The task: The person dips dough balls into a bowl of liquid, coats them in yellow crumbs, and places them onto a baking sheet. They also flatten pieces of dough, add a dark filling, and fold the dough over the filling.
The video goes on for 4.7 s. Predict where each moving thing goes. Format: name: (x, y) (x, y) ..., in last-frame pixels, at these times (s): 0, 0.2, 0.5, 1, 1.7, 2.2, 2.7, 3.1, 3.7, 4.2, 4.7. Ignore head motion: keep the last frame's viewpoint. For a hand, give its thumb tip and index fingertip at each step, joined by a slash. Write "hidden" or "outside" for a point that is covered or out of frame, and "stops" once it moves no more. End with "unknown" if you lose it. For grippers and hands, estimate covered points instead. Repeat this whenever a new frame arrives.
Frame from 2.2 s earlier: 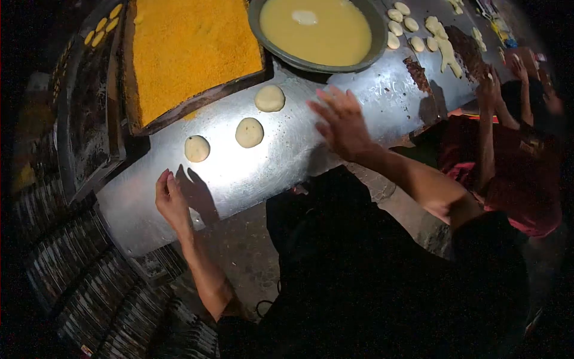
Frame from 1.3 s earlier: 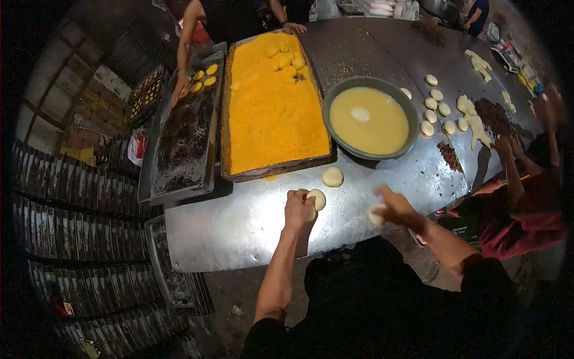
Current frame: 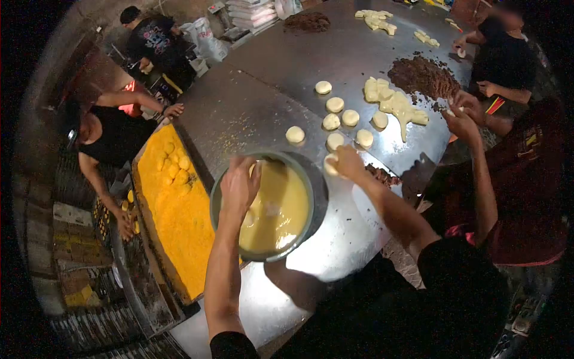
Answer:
handful of white dough balls: (332, 165) (359, 144) (358, 130) (336, 144) (269, 206) (270, 204) hidden hidden hidden hidden hidden
white dough ball: (331, 121) (331, 121) (331, 121) (337, 124) (248, 199) (246, 204) (245, 209) hidden hidden hidden hidden
white dough ball: (335, 104) (335, 104) (335, 104) (335, 104) (335, 104) (335, 104) (340, 106) (254, 142) hidden hidden hidden
white dough ball: (323, 87) (323, 87) (323, 87) (323, 87) (323, 87) (323, 87) (323, 87) (288, 104) hidden hidden hidden
white dough ball: (380, 119) (380, 119) (380, 119) (380, 119) (380, 119) (364, 102) (340, 90) (310, 117) hidden hidden hidden
left hand: (258, 166)/(253, 163) (288, 126)/(283, 122) (302, 139)/(297, 126) (336, 127)/(331, 122) (250, 218)/(247, 208) (294, 124)/(290, 119) (334, 102)/(329, 99) (251, 145)/(249, 137) (261, 217)/(247, 189) (240, 207)/(229, 200) (237, 190)/(251, 195)
right hand: (329, 159)/(337, 151) (355, 139)/(362, 134) (355, 128)/(362, 122) (333, 141)/(334, 136) (272, 207)/(267, 185) (363, 104)/(367, 94) (328, 82)/(328, 75) (291, 108)/(288, 101) (272, 211)/(257, 189) (264, 188)/(261, 176) (243, 199)/(255, 195)

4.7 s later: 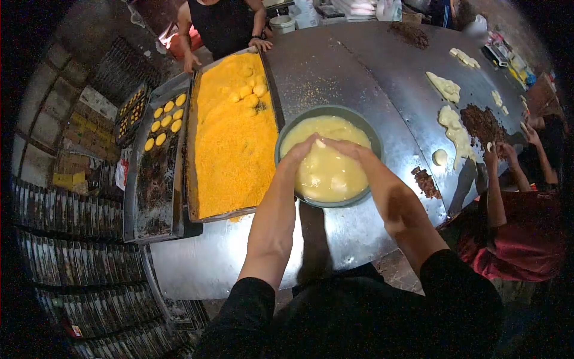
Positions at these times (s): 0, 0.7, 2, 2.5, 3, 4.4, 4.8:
bunch of wet dough balls: (321, 145) (329, 146) (236, 149) (236, 149) (236, 149) hidden hidden
bunch of wet dough balls: hidden hidden hidden (330, 165) (325, 148) (240, 148) (240, 148)
left hand: (316, 132)/(321, 144) (314, 122)/(314, 121) (320, 135)/(313, 130) (323, 147)/(324, 158) (313, 127)/(317, 133) (298, 137)/(300, 130) (322, 154)/(320, 153)
right hand: (323, 139)/(326, 145) (322, 127)/(314, 130) (329, 135)/(339, 126) (326, 144)/(319, 151) (322, 131)/(317, 134) (310, 127)/(318, 123) (330, 151)/(332, 146)

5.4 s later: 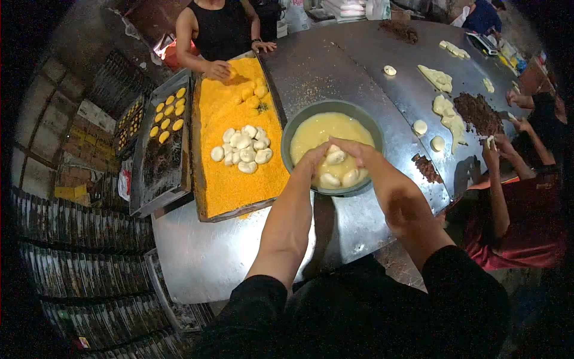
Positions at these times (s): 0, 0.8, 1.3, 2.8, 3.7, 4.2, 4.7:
bunch of wet dough balls: (337, 165) (349, 141) (254, 140) (244, 146) (244, 146) hidden hidden
left hand: (328, 140)/(333, 149) (325, 119)/(328, 125) (224, 135)/(228, 134) (325, 135)/(328, 145) (222, 170)/(226, 168) (205, 150)/(211, 145) (210, 171)/(215, 172)
right hand: (331, 140)/(327, 151) (324, 124)/(328, 116) (239, 124)/(243, 119) (334, 138)/(328, 142) (284, 159)/(284, 160) (231, 141)/(222, 141) (228, 162)/(233, 161)

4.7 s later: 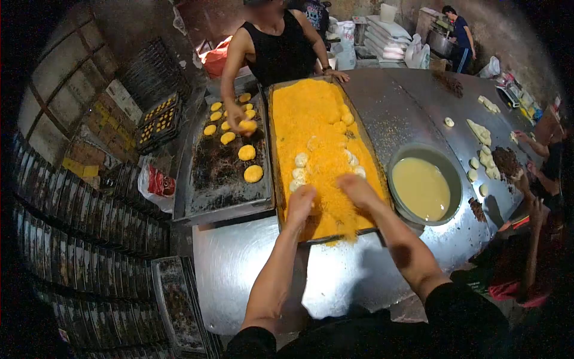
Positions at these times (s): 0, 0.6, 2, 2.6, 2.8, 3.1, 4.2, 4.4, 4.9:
bunch of crumb-coated dough balls: (326, 171) (326, 171) (331, 165) (325, 173) (318, 152) (318, 152) (324, 132) (332, 157) (325, 160)
left hand: (314, 189)/(316, 191) (297, 155)/(289, 156) (304, 155)/(315, 155) (305, 169)/(316, 170) (311, 213)/(311, 218) (307, 172)/(307, 170) (298, 124)/(310, 125) (298, 158)/(291, 161) (294, 164)/(300, 166)
right hand: (338, 183)/(337, 183) (349, 141)/(350, 149) (343, 154)/(336, 159) (343, 165)/(332, 171) (339, 223)/(346, 221) (330, 162)/(331, 160) (331, 126)/(322, 129) (345, 147)/(349, 144) (354, 156)/(357, 155)

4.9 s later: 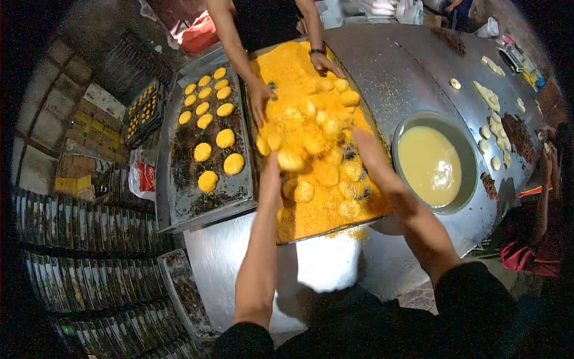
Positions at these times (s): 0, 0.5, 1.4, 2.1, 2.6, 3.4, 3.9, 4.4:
bunch of crumb-coated dough balls: (312, 148) (311, 157) (306, 140) (315, 142) (322, 159) (321, 145) (320, 147) (310, 144)
left hand: (275, 153)/(284, 151) (285, 157)/(285, 161) (290, 183)/(294, 183) (281, 128)/(288, 132) (291, 148)/(292, 150) (292, 138)/(288, 137) (289, 140)/(291, 142) (281, 145)/(286, 146)
right hand: (350, 132)/(353, 128) (336, 150)/(340, 152) (321, 174)/(322, 163) (328, 114)/(330, 122) (345, 136)/(349, 136) (344, 116)/(343, 115) (343, 125)/(344, 121) (335, 132)/(333, 132)

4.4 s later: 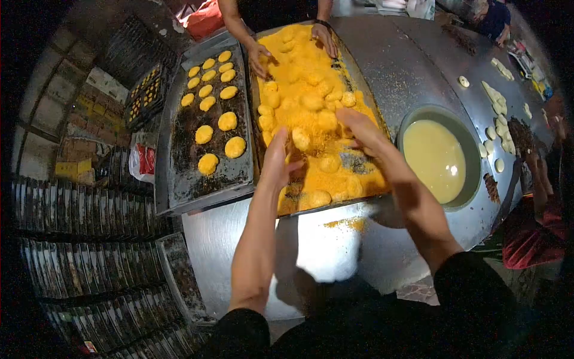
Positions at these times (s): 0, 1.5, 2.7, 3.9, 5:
bunch of crumb-coated dough balls: (314, 130) (324, 150) (322, 149) (329, 155) (330, 157)
left hand: (284, 129)/(289, 131) (300, 130)/(304, 128) (301, 118)/(300, 119) (317, 131)/(325, 130) (329, 160)/(321, 142)
right hand: (340, 119)/(338, 120) (328, 123)/(331, 120) (314, 120)/(318, 112) (329, 142)/(324, 124) (336, 141)/(326, 132)

